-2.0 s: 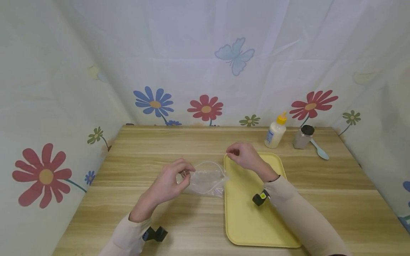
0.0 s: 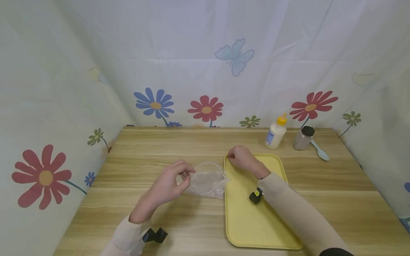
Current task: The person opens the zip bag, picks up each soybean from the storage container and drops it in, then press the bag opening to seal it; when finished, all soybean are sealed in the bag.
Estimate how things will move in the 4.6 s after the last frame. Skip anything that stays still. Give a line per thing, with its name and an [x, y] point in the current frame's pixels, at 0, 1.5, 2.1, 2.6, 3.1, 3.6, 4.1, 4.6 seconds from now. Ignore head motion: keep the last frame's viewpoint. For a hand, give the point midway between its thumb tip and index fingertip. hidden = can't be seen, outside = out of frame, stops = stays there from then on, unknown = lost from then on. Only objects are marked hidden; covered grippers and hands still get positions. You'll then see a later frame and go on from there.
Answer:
small pale soybean: [229, 158] [230, 158] [230, 156] [230, 157] [229, 157] [227, 162] [223, 168] hidden
right hand: [224, 157] [226, 157] [226, 156] [226, 157] [226, 158] [223, 162] [219, 168] [221, 166]

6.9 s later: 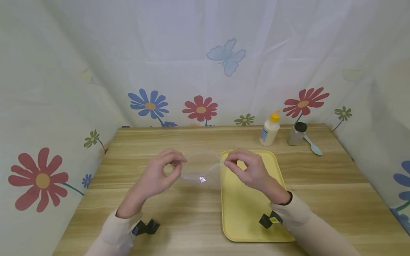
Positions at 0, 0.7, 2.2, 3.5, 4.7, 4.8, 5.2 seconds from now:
left hand: [180, 164] [176, 162] [170, 155] [215, 147] [200, 147] [196, 148] [182, 149]
right hand: [221, 163] [224, 158] [226, 149] [226, 147] [233, 145] [234, 144] [236, 144]

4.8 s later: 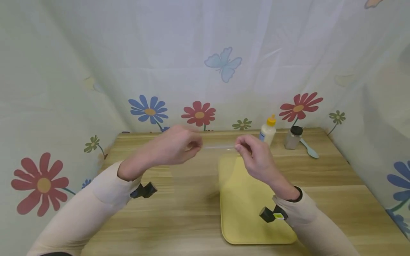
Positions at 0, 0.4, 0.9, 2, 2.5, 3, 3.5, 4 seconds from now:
clear plastic zip bag: [201, 175] [202, 174] [203, 175] [188, 209] [188, 201] [192, 192] stops
left hand: [195, 150] [181, 151] [167, 153] [142, 184] [149, 175] [158, 163] [164, 160] [167, 160]
right hand: [231, 146] [234, 146] [236, 146] [227, 181] [220, 170] [216, 158] [215, 155] [213, 156]

